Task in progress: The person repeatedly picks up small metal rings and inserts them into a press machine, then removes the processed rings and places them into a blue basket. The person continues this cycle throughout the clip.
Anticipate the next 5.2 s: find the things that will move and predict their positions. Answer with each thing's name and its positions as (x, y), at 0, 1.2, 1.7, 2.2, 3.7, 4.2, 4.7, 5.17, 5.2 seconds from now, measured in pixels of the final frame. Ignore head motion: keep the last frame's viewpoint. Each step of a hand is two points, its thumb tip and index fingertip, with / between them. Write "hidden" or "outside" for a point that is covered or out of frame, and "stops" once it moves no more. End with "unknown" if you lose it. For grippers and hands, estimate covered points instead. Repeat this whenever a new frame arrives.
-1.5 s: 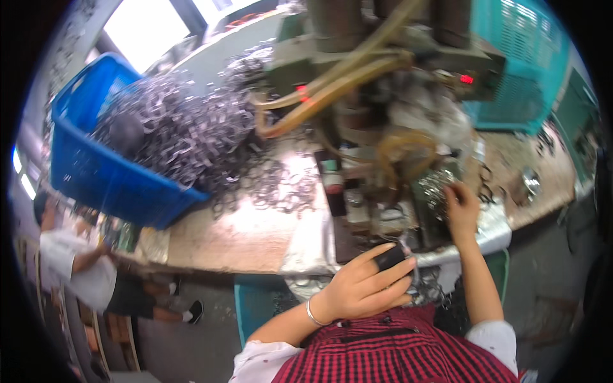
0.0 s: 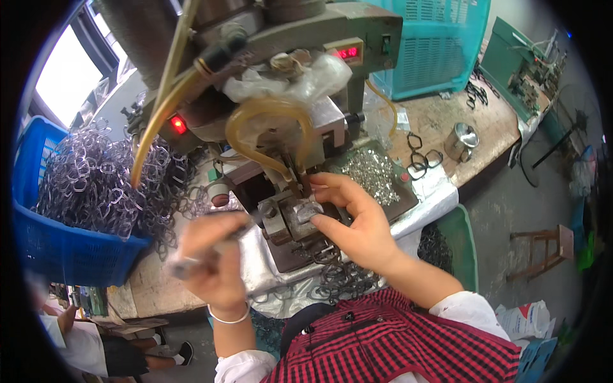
gray eyeglass frame: (206, 251) (326, 243) (326, 243) hidden hidden hidden hidden hidden hidden
gray eyeglass frame: hidden hidden (218, 215) (268, 273) (326, 243) (326, 243) hidden hidden hidden
gray eyeglass frame: hidden hidden hidden hidden (224, 225) (222, 235) (249, 265) (231, 201) (231, 209)
left hand: (243, 238)/(242, 222) (240, 220)/(230, 216) (216, 218)/(213, 217) (281, 257)/(284, 256) (220, 213)/(215, 217) (198, 234)/(199, 228) (257, 263)/(244, 256) (219, 211)/(214, 203) (217, 218)/(213, 211)
right hand: (319, 215)/(318, 182) (375, 187)/(374, 180) (323, 198)/(324, 177) (313, 211)/(313, 175) (386, 198)/(386, 194) (315, 200)/(318, 172) (317, 200)/(318, 175) (375, 178)/(377, 175) (379, 178)/(379, 174)

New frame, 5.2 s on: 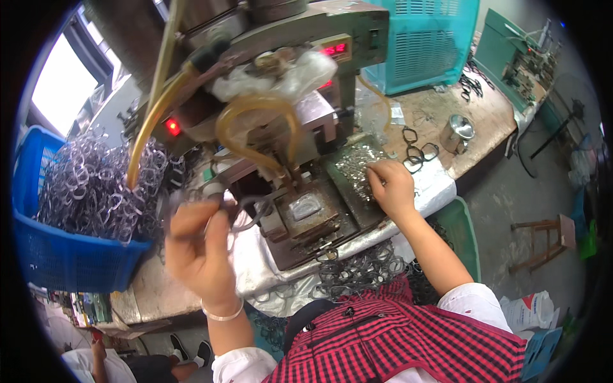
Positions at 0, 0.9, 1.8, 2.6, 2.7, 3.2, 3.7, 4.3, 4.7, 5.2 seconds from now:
gray eyeglass frame: (225, 209) (214, 245) (318, 248) (320, 239) (320, 239) (320, 239) hidden hidden hidden hidden
gray eyeglass frame: hidden hidden hidden hidden hidden (210, 219) (205, 221) (320, 241) stops
left hand: (212, 218)/(208, 211) (206, 247)/(200, 235) (309, 255)/(315, 247) (243, 263)/(233, 250) (205, 241)/(199, 232) (207, 217)/(203, 217) (191, 236)/(187, 215) (318, 254)/(326, 244) (323, 259)/(322, 246) (202, 210)/(196, 219)
right hand: (373, 172)/(372, 169) (321, 182)/(320, 175) (335, 187)/(331, 158) (348, 195)/(348, 182) (349, 183)/(351, 168) (369, 197)/(366, 190) (303, 199)/(308, 163) (369, 178)/(373, 173) (360, 176)/(359, 170) (367, 180)/(368, 176)

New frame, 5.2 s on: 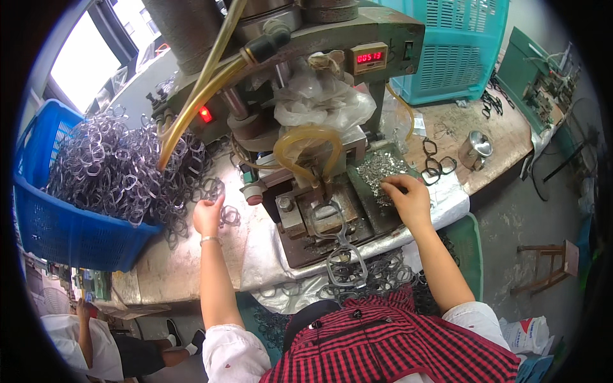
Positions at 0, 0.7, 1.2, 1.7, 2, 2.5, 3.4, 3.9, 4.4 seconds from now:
gray eyeglass frame: (212, 194) (243, 231) (335, 249) (342, 240) (341, 241) (341, 241) hidden hidden hidden
gray eyeglass frame: hidden hidden hidden hidden hidden (215, 214) (334, 243) stops
left hand: (219, 199)/(211, 208) (232, 226)/(234, 219) (330, 265)/(337, 257) (338, 258)/(346, 247) (235, 214)/(226, 202) (228, 227)/(223, 229) (367, 279)/(346, 282) (371, 273)/(351, 274) (203, 198)/(196, 192)
right hand: (387, 188)/(388, 184) (332, 196)/(336, 171) (363, 193)/(362, 178) (387, 182)/(388, 178) (392, 185)/(391, 180) (395, 199)/(394, 193) (341, 208)/(340, 178) (384, 187)/(385, 181) (377, 174)/(377, 168)

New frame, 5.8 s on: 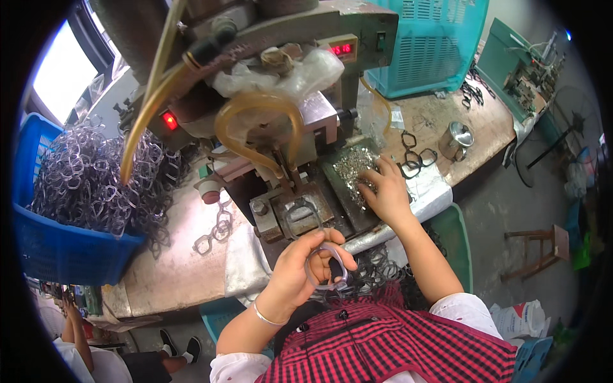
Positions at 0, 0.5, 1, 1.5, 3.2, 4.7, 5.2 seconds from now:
gray eyeglass frame: (212, 238) (212, 238) (212, 233) (219, 229) (322, 238) hidden hidden
left hand: (314, 229)/(339, 239) (310, 264)/(328, 272) (205, 243)/(200, 233) (209, 229)/(216, 225) (233, 211)/(223, 206) (317, 255)/(326, 245) (214, 183)/(212, 181)
right hand: (364, 186)/(364, 175) (354, 177)/(354, 171) (376, 184)/(376, 179) (311, 196)/(313, 170) (368, 181)/(368, 177) (367, 184)/(368, 178) (390, 171)/(389, 166)

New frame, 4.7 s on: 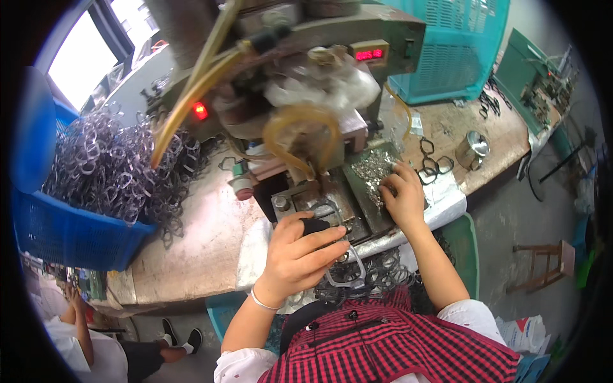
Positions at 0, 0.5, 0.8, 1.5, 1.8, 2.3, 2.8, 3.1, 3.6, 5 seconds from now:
gray eyeglass frame: hidden (234, 165) (247, 163) (229, 224) (302, 255) (335, 243) (340, 241) (340, 241) (340, 241) hidden
gray eyeglass frame: hidden hidden hidden hidden hidden hidden hidden hidden (216, 198) (337, 240)
left hand: (335, 254)/(345, 244) (233, 176)/(231, 174) (238, 163)/(237, 162) (215, 226)/(217, 218) (299, 262)/(297, 256) (339, 253)/(345, 244) (178, 215)/(162, 214) (198, 206)/(183, 205) (213, 204)/(210, 195) (274, 257)/(273, 245)
right hand: (386, 187)/(387, 181) (409, 176)/(408, 171) (386, 181)/(387, 173) (330, 196)/(339, 162) (331, 208)/(335, 169) (374, 194)/(373, 183) (389, 178)/(388, 173) (397, 192)/(396, 187) (331, 194)/(335, 169) (392, 180)/(391, 174)

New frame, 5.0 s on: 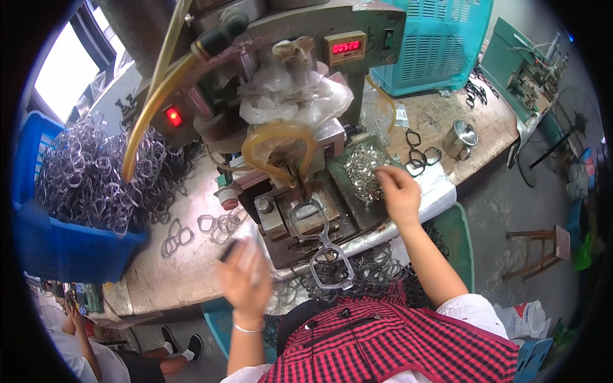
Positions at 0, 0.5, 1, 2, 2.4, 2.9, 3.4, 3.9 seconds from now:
gray eyeglass frame: (224, 228) (220, 222) (226, 227) (328, 241) (327, 239) (327, 239) hidden hidden
gray eyeglass frame: (216, 222) (216, 222) (216, 222) (216, 222) (216, 222) (210, 215) (238, 261) (322, 246)
left hand: (263, 259)/(260, 248) (229, 226)/(226, 219) (220, 227)/(220, 219) (325, 252)/(330, 243) (208, 222)/(197, 206) (211, 217)/(210, 217) (203, 243)/(221, 245) (322, 226)/(335, 242)
right hand: (378, 175)/(377, 168) (371, 178)/(370, 171) (316, 192)/(320, 168) (356, 185)/(355, 174) (372, 169)/(374, 165) (363, 194)/(361, 188) (310, 196)/(317, 164) (370, 181)/(372, 172)

